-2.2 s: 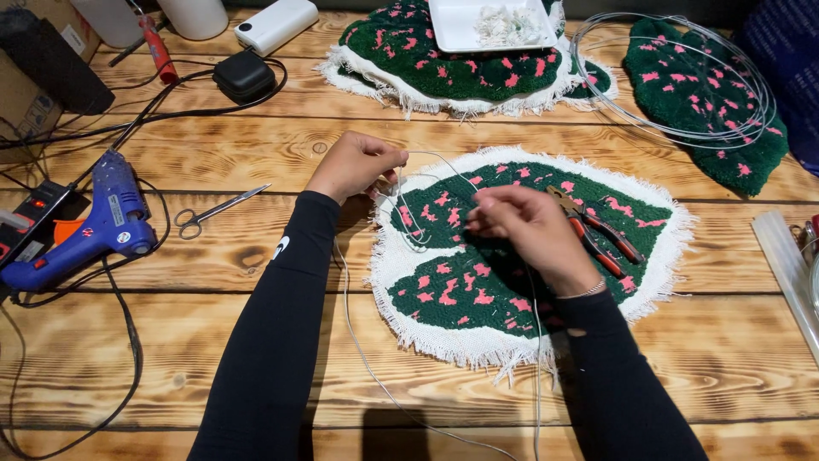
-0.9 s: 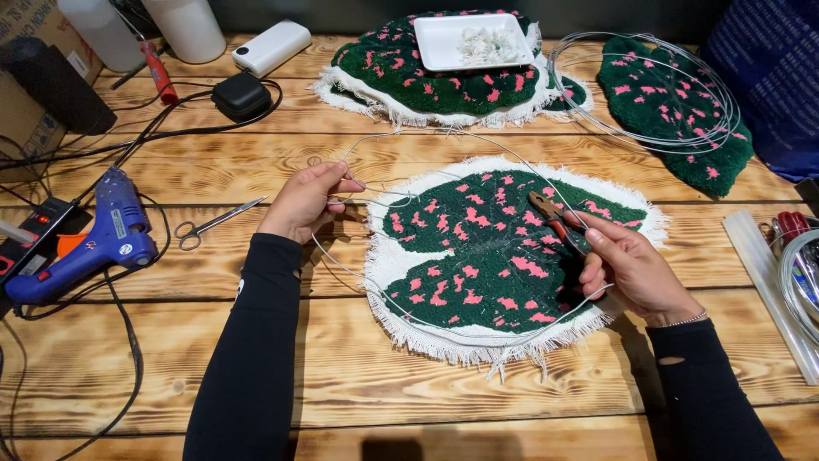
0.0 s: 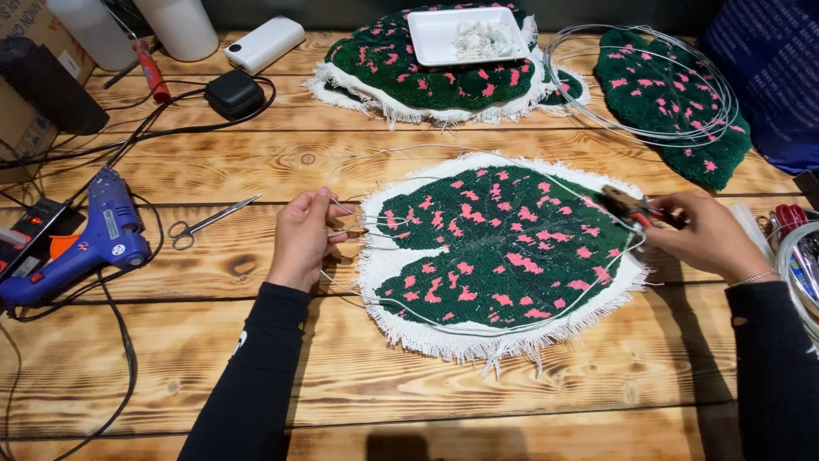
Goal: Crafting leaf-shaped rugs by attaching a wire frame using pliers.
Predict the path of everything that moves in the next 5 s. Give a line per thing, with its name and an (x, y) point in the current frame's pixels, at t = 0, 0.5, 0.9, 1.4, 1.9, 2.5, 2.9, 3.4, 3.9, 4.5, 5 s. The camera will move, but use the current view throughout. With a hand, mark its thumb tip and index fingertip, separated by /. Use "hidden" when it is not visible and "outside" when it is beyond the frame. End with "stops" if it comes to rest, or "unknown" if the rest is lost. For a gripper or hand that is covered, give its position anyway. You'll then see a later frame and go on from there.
leaf-shaped wire frame: (411, 218) (458, 232) (461, 234) (464, 235) (443, 233) (448, 236) (443, 237) stops
red and black pliers: (640, 211) (688, 252) stops
left hand: (324, 190)/(337, 200) (374, 222)/(377, 227) (396, 230)/(384, 218) (386, 252)/(372, 223) (427, 245)/(408, 207) (444, 262)/(414, 204) (393, 234)/(393, 199) (390, 242)/(377, 199) (388, 246)/(377, 207) (388, 238)/(373, 200) (394, 240)/(385, 222)
right hand: (639, 237)/(646, 212) (670, 217)/(693, 207) (637, 212)/(641, 205) (624, 198)/(606, 192) (640, 239)/(630, 225) (591, 263)/(611, 224) (595, 265)/(607, 225) (595, 267)/(606, 224) (582, 263)/(596, 217) (572, 260)/(589, 217) (572, 260)/(589, 217)

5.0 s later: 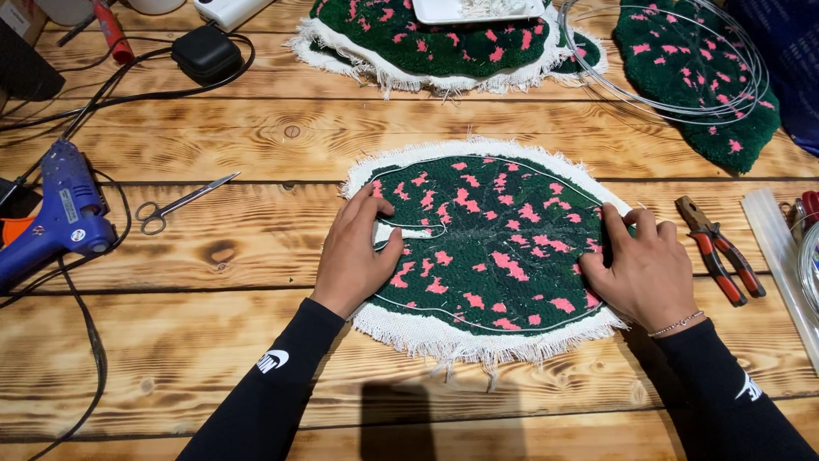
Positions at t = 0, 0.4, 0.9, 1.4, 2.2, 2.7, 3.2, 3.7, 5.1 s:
left hand: (397, 231)/(387, 210) (401, 244)/(391, 245) (399, 251)/(392, 252) (384, 259)/(397, 245) (381, 257)/(393, 249) (383, 255)/(392, 251) (373, 257)/(397, 249) (356, 264)/(393, 249) (345, 276)/(392, 250)

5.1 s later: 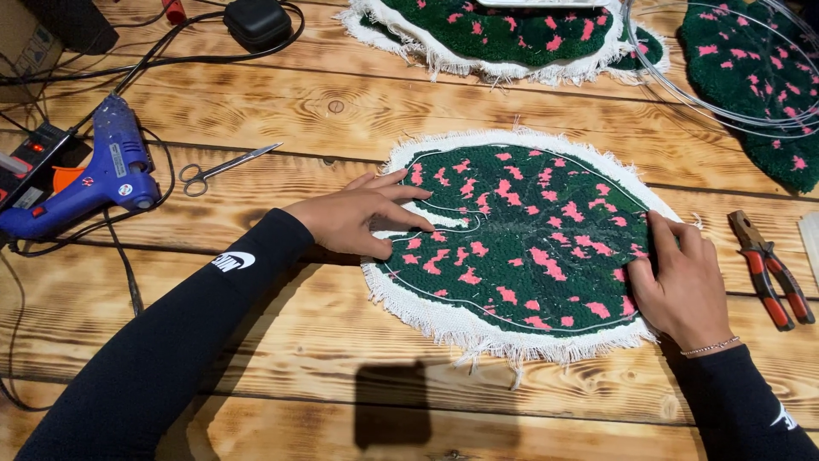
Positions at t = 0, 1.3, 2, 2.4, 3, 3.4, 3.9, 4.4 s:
right hand: (640, 258)/(655, 214) (642, 286)/(660, 207) (641, 290)/(656, 214) (643, 290)/(667, 216) (639, 289)/(666, 217) (641, 289)/(663, 214) (649, 291)/(666, 219) (655, 292)/(699, 211)

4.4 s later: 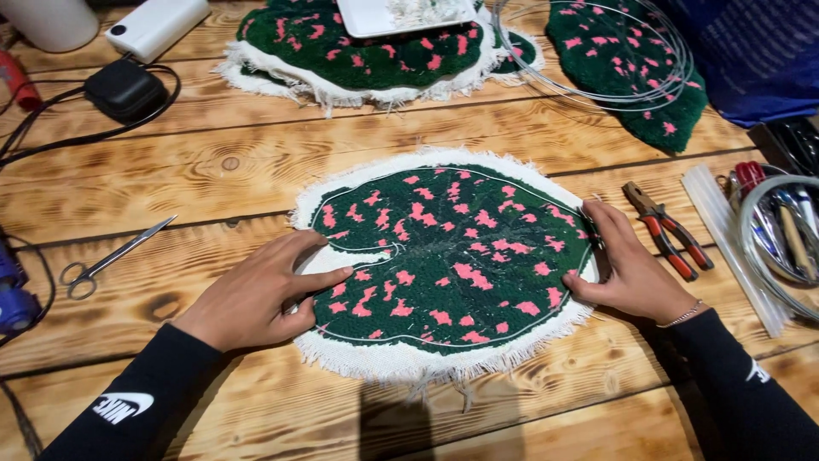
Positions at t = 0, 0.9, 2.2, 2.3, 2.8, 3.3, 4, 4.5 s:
right hand: (569, 283)/(588, 202) (570, 280)/(588, 224) stops

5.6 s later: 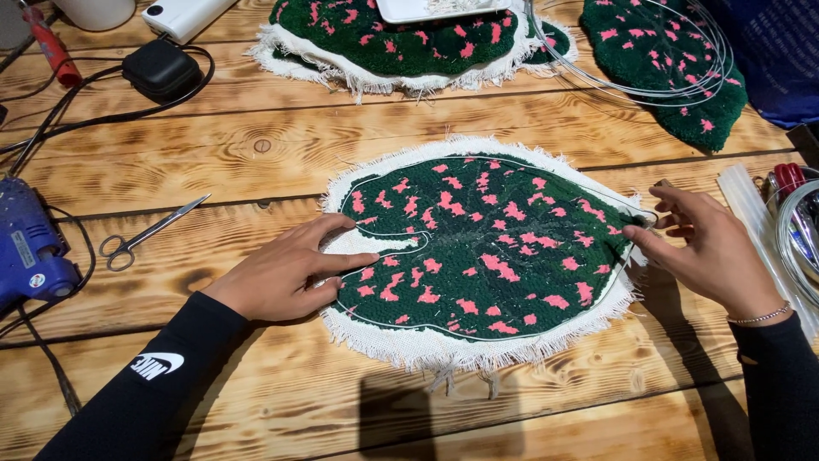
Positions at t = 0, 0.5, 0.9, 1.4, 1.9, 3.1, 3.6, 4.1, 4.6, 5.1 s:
right hand: (625, 242)/(653, 191) (669, 199)/(633, 197) (665, 194)/(611, 180) (658, 195)/(609, 180) (680, 189)/(634, 186) (580, 251)/(600, 199) (524, 228)/(549, 158) (420, 222)/(420, 164) (421, 239)/(427, 161) (423, 257)/(414, 236)

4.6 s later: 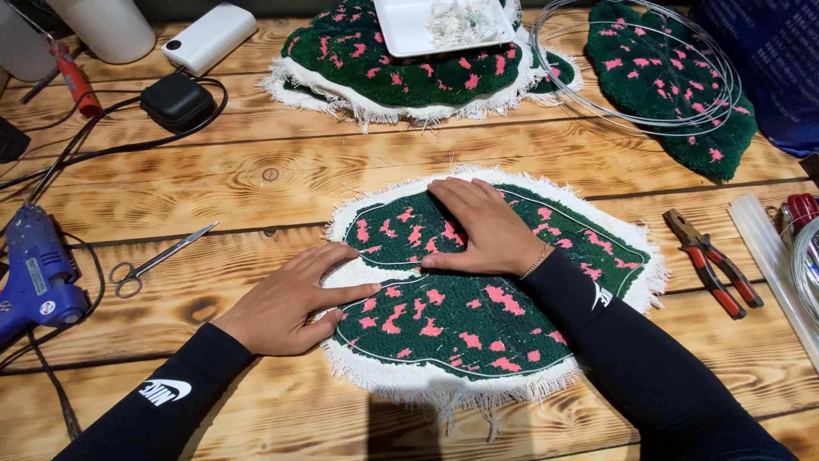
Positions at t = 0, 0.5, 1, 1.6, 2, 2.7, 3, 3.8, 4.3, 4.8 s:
left hand: (337, 316)/(377, 288) (335, 316)/(378, 287) (335, 308)/(357, 235) (367, 233)/(342, 213) (394, 249)/(366, 222) (410, 263)/(373, 231) (411, 263)/(370, 230) stops
right hand: (427, 267)/(433, 188) (429, 286)/(419, 264) (427, 282)/(420, 269) (426, 283)/(419, 269) (426, 282)/(419, 268) (436, 230)/(439, 215) (444, 211)/(455, 192) (441, 215)/(465, 186) (441, 215)/(466, 185) (540, 153)/(539, 138)

